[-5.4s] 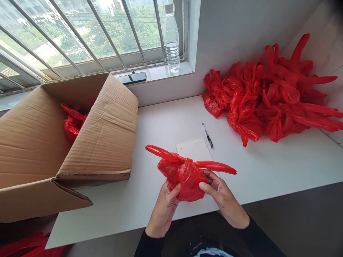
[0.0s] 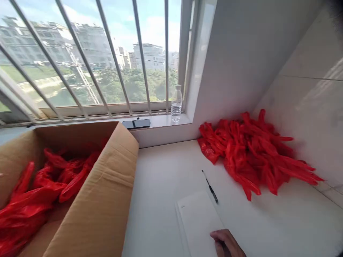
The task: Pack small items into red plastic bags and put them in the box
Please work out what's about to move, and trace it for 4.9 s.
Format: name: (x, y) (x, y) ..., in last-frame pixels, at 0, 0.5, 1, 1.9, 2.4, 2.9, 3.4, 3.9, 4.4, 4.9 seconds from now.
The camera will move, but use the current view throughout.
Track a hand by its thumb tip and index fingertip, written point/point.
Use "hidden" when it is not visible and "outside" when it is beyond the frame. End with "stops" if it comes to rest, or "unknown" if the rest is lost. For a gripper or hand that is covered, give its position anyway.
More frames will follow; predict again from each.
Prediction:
knotted red plastic bag: (238, 157) (241, 159) (243, 193) outside outside outside outside outside outside outside

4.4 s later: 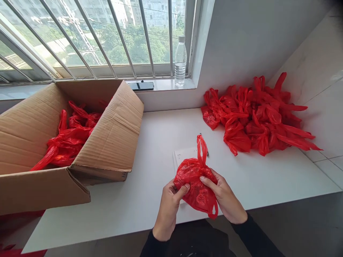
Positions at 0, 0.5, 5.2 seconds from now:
knotted red plastic bag: (196, 184) (194, 182) (59, 150)
left hand: (190, 182)/(191, 179) (193, 186)/(189, 172) unknown

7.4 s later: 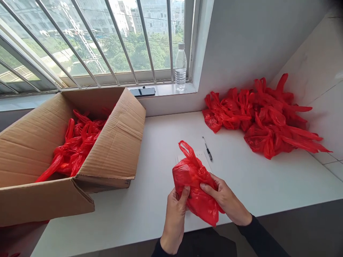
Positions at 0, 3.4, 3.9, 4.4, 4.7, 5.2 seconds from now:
knotted red plastic bag: (195, 187) (71, 155) stops
knotted red plastic bag with print: (213, 120) (213, 120) (209, 115) (210, 141) (194, 191) (195, 193)

